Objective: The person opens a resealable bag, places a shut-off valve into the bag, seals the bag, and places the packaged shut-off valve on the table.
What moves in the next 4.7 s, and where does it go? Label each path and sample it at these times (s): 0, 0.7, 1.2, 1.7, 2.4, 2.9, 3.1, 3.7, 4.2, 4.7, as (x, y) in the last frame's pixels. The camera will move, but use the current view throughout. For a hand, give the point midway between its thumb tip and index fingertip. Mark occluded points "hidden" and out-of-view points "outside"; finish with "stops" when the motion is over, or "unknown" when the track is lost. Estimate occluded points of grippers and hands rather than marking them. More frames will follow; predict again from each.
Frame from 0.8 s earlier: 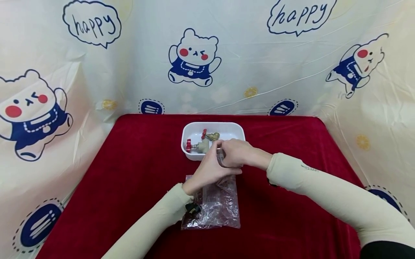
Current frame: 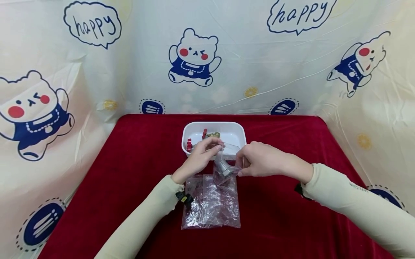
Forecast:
clear resealable bag: (228, 165) (229, 164) (231, 164) (232, 165) (233, 166) stops
silver shut-off valve: (223, 168) (225, 168) (227, 170) (229, 169) (229, 170) (230, 171) stops
left hand: (216, 145) (212, 145) (212, 148) (210, 152) (220, 168) (224, 169) (224, 170) (227, 170) (213, 158) (211, 156)
right hand: (234, 173) (241, 167) (247, 162) (249, 157) (248, 158) (249, 159) (249, 160) (251, 161) (252, 159) (248, 154)

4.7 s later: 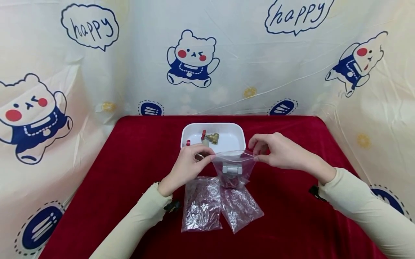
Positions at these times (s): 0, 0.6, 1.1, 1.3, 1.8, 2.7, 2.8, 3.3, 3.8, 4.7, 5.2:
right hand: (246, 155) (210, 157) (212, 157) (213, 157) (217, 157) (223, 157) (223, 158) (227, 157) (231, 158) (233, 158) (235, 158)

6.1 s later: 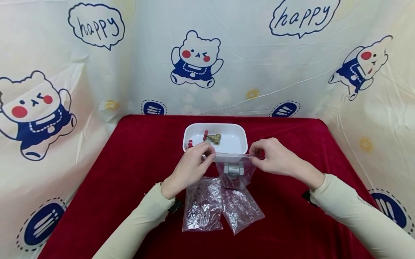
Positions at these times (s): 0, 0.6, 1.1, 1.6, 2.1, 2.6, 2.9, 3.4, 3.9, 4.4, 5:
clear resealable bag: (234, 170) (235, 170) (236, 170) (236, 171) (236, 172) (237, 171) (237, 172) (236, 171) (235, 171) (236, 170) (242, 168)
silver shut-off valve: (233, 173) (234, 173) (234, 173) (234, 173) (235, 173) (235, 173) (236, 173) (235, 172) (234, 172) (235, 172) (241, 168)
left hand: (209, 156) (209, 156) (209, 156) (216, 158) (218, 158) (222, 159) (227, 159) (225, 158) (214, 158) (214, 158) (213, 164)
right hand: (245, 159) (252, 160) (253, 161) (249, 162) (242, 161) (238, 161) (235, 161) (232, 161) (232, 160) (234, 160) (241, 155)

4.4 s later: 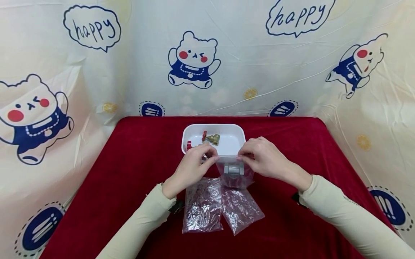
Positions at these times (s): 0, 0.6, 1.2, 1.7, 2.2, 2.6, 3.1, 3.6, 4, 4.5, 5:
clear resealable bag: (235, 170) (240, 167) (250, 165) (260, 161) (267, 155) (273, 150) (280, 142) (287, 135) (290, 133) stops
silver shut-off valve: (234, 172) (239, 168) (248, 167) (258, 161) (263, 157) (269, 151) (277, 144) (284, 135) (287, 133) stops
left hand: (212, 158) (212, 164) (213, 166) (213, 167) (214, 170) stops
right hand: (233, 160) (240, 155) (250, 152) (260, 148) (266, 142) (273, 137) (282, 129) (289, 120) (293, 118) stops

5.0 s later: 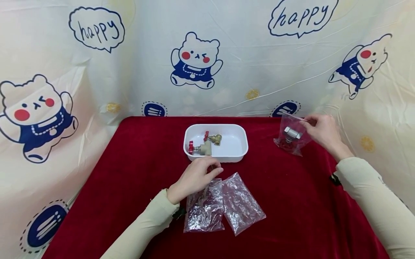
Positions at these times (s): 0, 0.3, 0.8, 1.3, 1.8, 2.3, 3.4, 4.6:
left hand: (216, 171) (215, 171) (213, 168) (212, 169) (210, 171) (210, 175) (210, 185) (207, 187)
right hand: (296, 121) (296, 121) (291, 116) (263, 135) (238, 157) (228, 166) (224, 176) (221, 182)

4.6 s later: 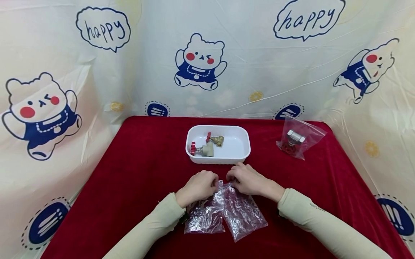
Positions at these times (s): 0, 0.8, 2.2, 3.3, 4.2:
clear resealable bag: (243, 210) (240, 208) (236, 184) (233, 177) (225, 177)
left hand: (209, 189) (215, 184) (217, 172) (226, 166) (223, 168)
right hand: (223, 184) (229, 184) (233, 167) (228, 169) (221, 171)

